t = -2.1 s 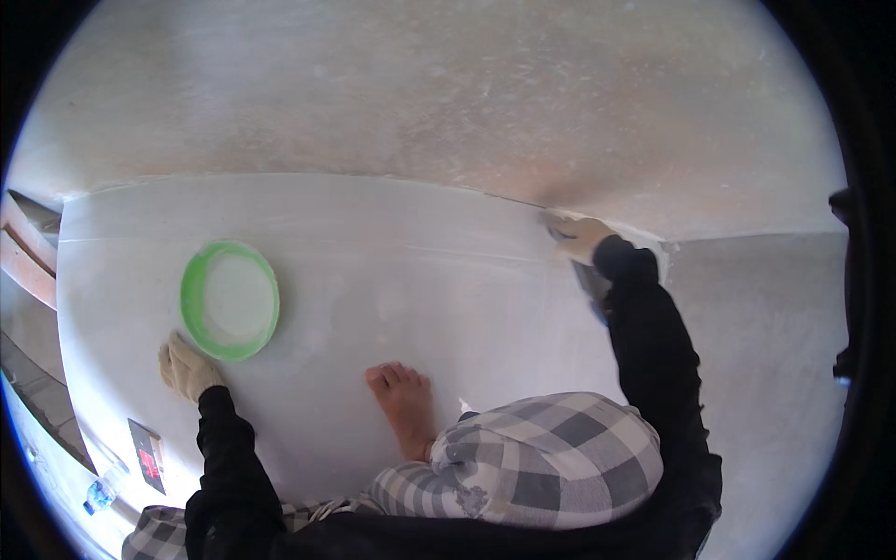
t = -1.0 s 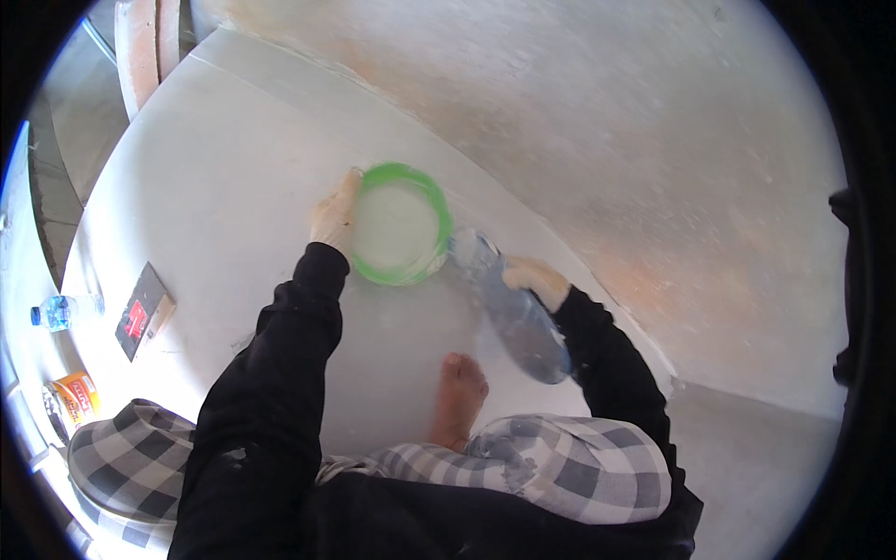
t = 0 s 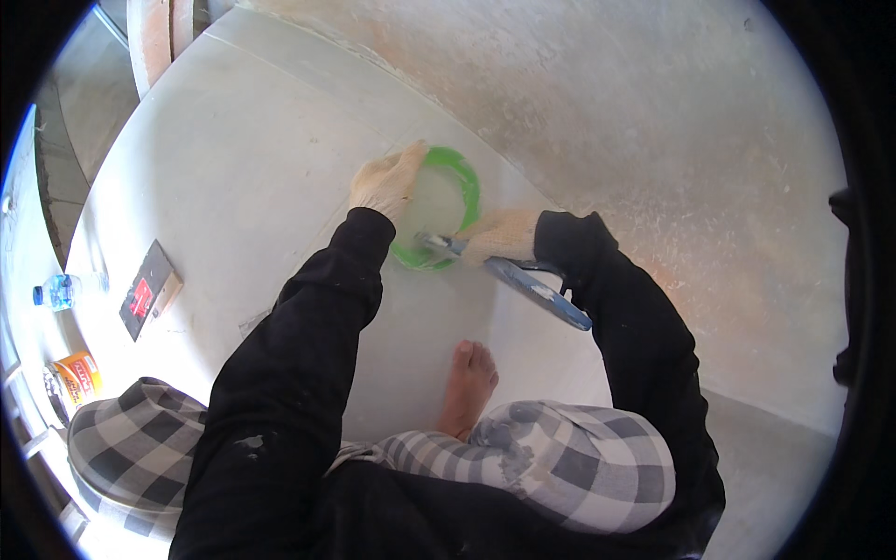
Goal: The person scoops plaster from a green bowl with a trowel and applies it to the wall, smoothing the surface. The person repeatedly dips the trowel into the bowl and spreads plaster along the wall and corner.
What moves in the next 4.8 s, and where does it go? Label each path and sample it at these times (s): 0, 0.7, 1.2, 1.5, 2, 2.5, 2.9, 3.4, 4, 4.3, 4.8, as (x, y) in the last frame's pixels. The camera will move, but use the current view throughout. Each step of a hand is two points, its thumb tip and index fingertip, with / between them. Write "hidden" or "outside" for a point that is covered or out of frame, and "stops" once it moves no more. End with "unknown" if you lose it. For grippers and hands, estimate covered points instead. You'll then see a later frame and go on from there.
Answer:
white flip-flop with blue strap: (510, 277) (593, 313) (615, 350) (578, 286) (610, 343) (489, 263) (525, 294) (534, 255) (512, 282) (543, 317) (577, 259)
green plastic bowl: (431, 209) (394, 197) (394, 197) (394, 197) (394, 197) (403, 203) (408, 207) (415, 205) (421, 203) (402, 210) (378, 210)
left hand: (419, 146)/(417, 163) (287, 200)/(274, 193) (283, 227)/(259, 206) (278, 226)/(255, 204) (274, 168)/(307, 180) (355, 142)/(378, 167) (377, 148)/(378, 182) (397, 142)/(387, 178) (404, 139)/(394, 173) (343, 158)/(357, 187) (296, 235)/(274, 215)
right hand: (467, 251)/(471, 254) (582, 318)/(585, 287) (605, 329)/(612, 296) (573, 294)/(573, 261) (606, 331)/(596, 308) (485, 273)/(463, 231) (510, 281)/(487, 256) (504, 240)/(487, 201) (482, 256)/(461, 258) (549, 302)/(525, 292) (578, 280)/(575, 253)

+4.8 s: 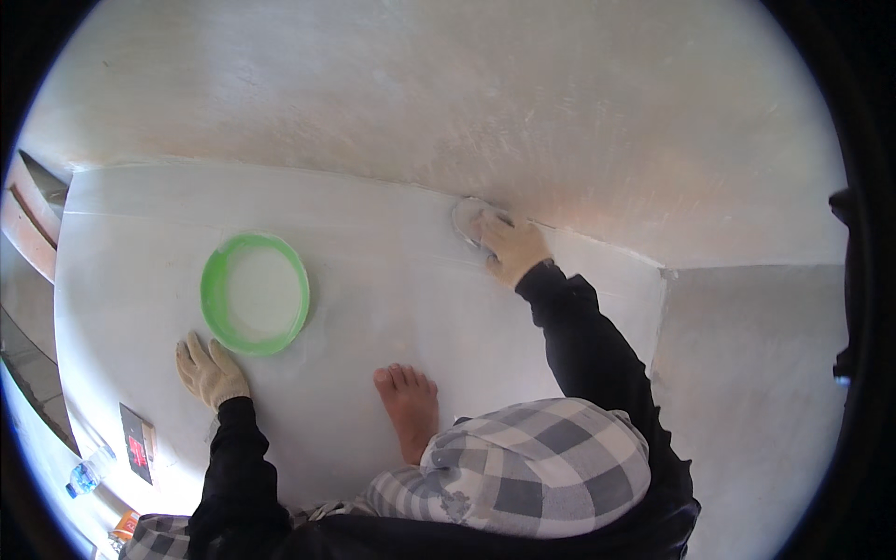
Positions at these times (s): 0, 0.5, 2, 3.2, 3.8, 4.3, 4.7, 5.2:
white flip-flop with blue strap: (484, 235) (498, 268) (469, 312) (368, 261) (397, 285) (432, 346) (545, 268) (556, 258)
green plastic bowl: (255, 294) (255, 294) (269, 292) (275, 296) (274, 299) (259, 302) (237, 310) (237, 310)
left hand: (212, 345)/(188, 336) (217, 344)/(188, 335) (200, 273)/(234, 261) (233, 235)/(254, 259) (249, 223)/(259, 250) (215, 253)/(243, 275) (187, 340)/(170, 335) (200, 351)/(171, 343)
right hand: (495, 256)/(478, 231) (490, 271)/(475, 237) (466, 284)/(436, 250) (363, 261)/(328, 245) (351, 299)/(329, 279) (427, 320)/(398, 298) (545, 283)/(537, 252) (547, 257)/(539, 239)

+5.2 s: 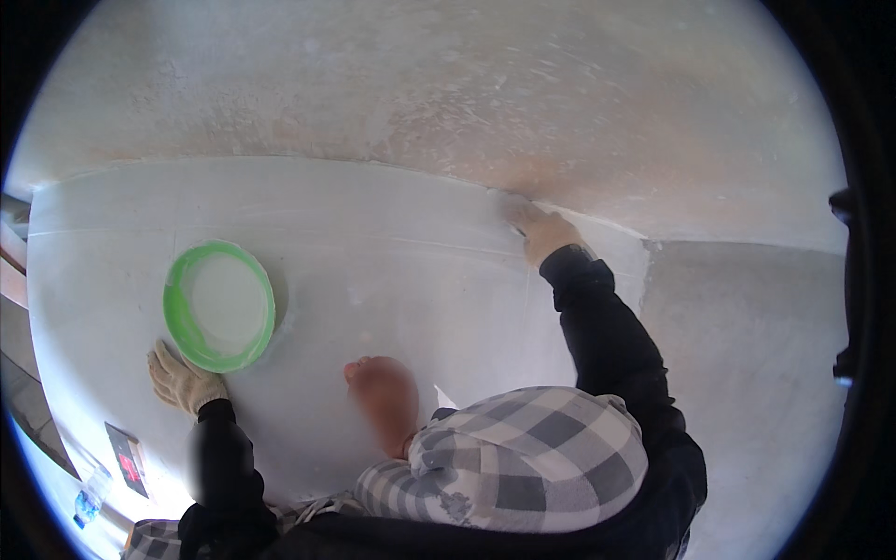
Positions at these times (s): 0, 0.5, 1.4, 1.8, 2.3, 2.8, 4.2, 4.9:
white flip-flop with blue strap: (539, 235) (569, 234) (289, 275) (293, 291) (486, 268) (527, 238) (518, 230) (537, 276)
green plastic bowl: (218, 307) (218, 307) (224, 288) stops
left hand: (184, 349)/(154, 342) (179, 338)/(153, 333) (194, 242)/(223, 248) (200, 238)/(228, 238) (175, 289)/(190, 285) (189, 342)/(160, 333) (183, 345)/(154, 336) (156, 275)/(192, 268)
right hand: (530, 235)/(521, 217) (544, 223)/(528, 207) (302, 269)/(284, 269) (302, 295)/(289, 286) (472, 239)/(450, 217) (529, 250)/(520, 221) (480, 238)/(468, 217) (539, 256)/(514, 236)

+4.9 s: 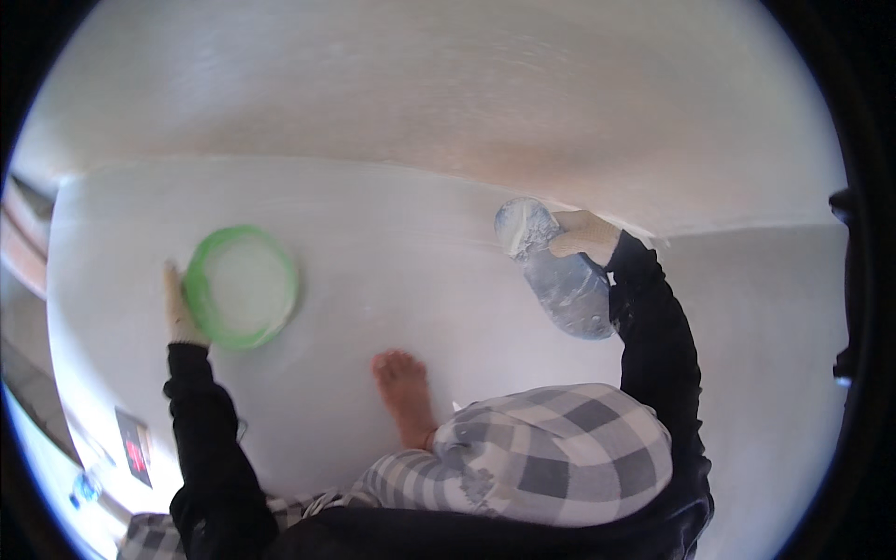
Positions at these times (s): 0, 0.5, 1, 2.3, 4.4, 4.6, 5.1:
white flip-flop with blue strap: (557, 272) (347, 275) (362, 271) (341, 231) (569, 345) (544, 352) (522, 324)
green plastic bowl: (241, 287) (236, 302) (228, 314) (224, 320) (227, 339) (227, 339) (276, 359)
left hand: (169, 268)/(206, 261) (209, 254)/(233, 261) (208, 250)/(230, 256) (203, 258)/(223, 262) (171, 402)/(165, 391) (178, 407)/(187, 391) (199, 348)/(207, 341)
right hand: (559, 251)/(534, 230) (334, 309)/(303, 304) (341, 251)/(328, 229) (335, 247)/(297, 226) (573, 334)/(552, 313) (549, 327)/(519, 311) (510, 326)/(485, 293)

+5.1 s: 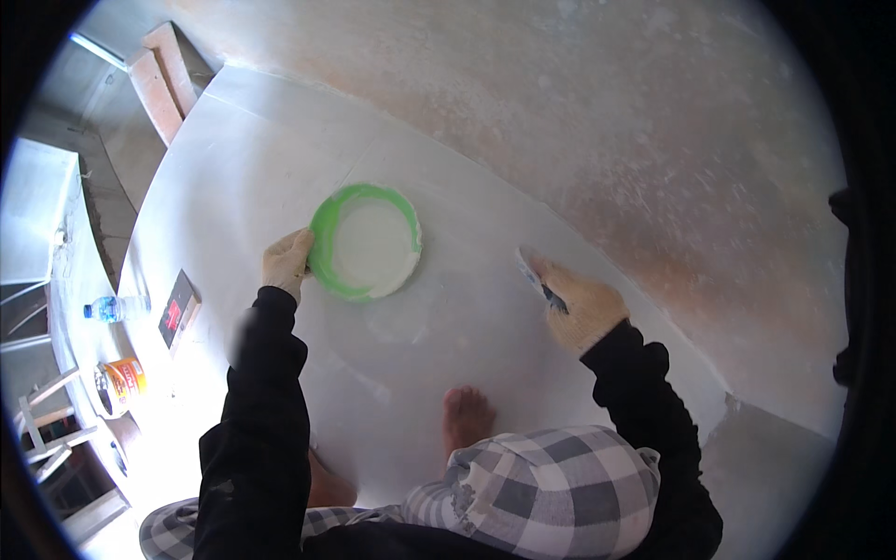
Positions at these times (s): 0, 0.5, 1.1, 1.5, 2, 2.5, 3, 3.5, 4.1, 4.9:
white flip-flop with blue strap: (560, 301) (470, 179) (708, 464) (591, 419) (554, 437) (533, 442) (575, 436) (698, 444) (698, 214) (751, 345)
green plastic bowl: (364, 241) (322, 288) (322, 288) (322, 288) (322, 288) (322, 288) (322, 288) (322, 288) (645, 202) (434, 178)
left hand: (307, 231)/(315, 232) (226, 243)/(231, 246) (179, 387)/(173, 369) (211, 410)/(213, 396) (208, 414)/(211, 399) (195, 435)/(198, 418) (227, 264)/(232, 247) (457, 332)/(470, 307) (606, 186)/(602, 182) (583, 216)/(593, 197)
right hand: (550, 300)/(538, 263) (405, 189)/(410, 185) (692, 428)/(689, 428) (596, 434)/(602, 407) (565, 431)/(576, 404) (546, 454)/(542, 428) (569, 454)/(579, 420) (693, 443)/(699, 416) (684, 224)/(674, 217) (760, 315)/(760, 306)

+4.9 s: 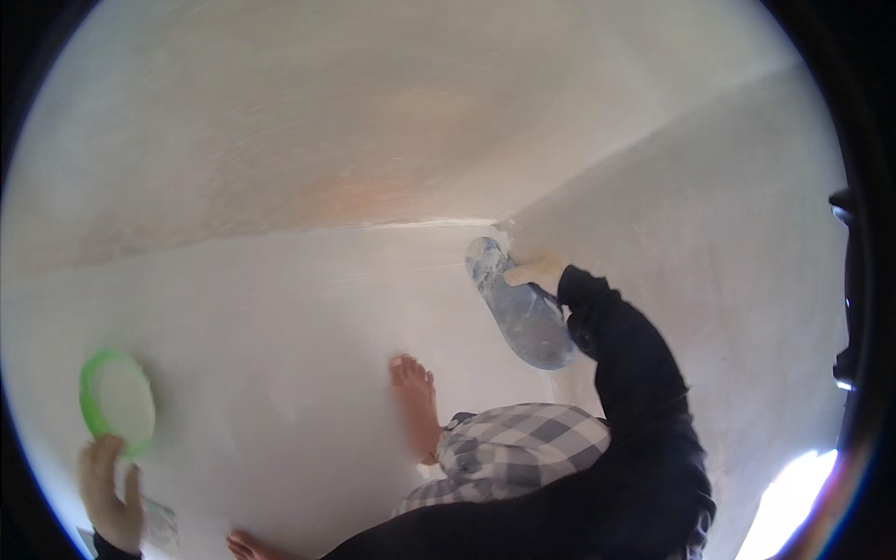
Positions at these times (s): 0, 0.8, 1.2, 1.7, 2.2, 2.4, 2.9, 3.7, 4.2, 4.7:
white flip-flop with blue strap: (521, 305) (443, 282) (456, 233) (446, 265) (445, 237) (473, 286) (390, 397) stops
left hand: (130, 475)/(113, 441) (251, 492)/(209, 450) (263, 504)/(216, 468) (230, 500)/(185, 462) (242, 515)/(196, 478) (243, 516)/(198, 479) (240, 526)/(195, 491) unknown
right hand: (506, 279)/(497, 261) (444, 255)/(450, 240) (455, 241)/(447, 228) (446, 267)/(438, 236) (448, 245)/(448, 236) (469, 289)/(475, 276) (427, 275)/(426, 270) (284, 449)/(296, 441) (249, 521)/(251, 507) (141, 522)/(117, 476)

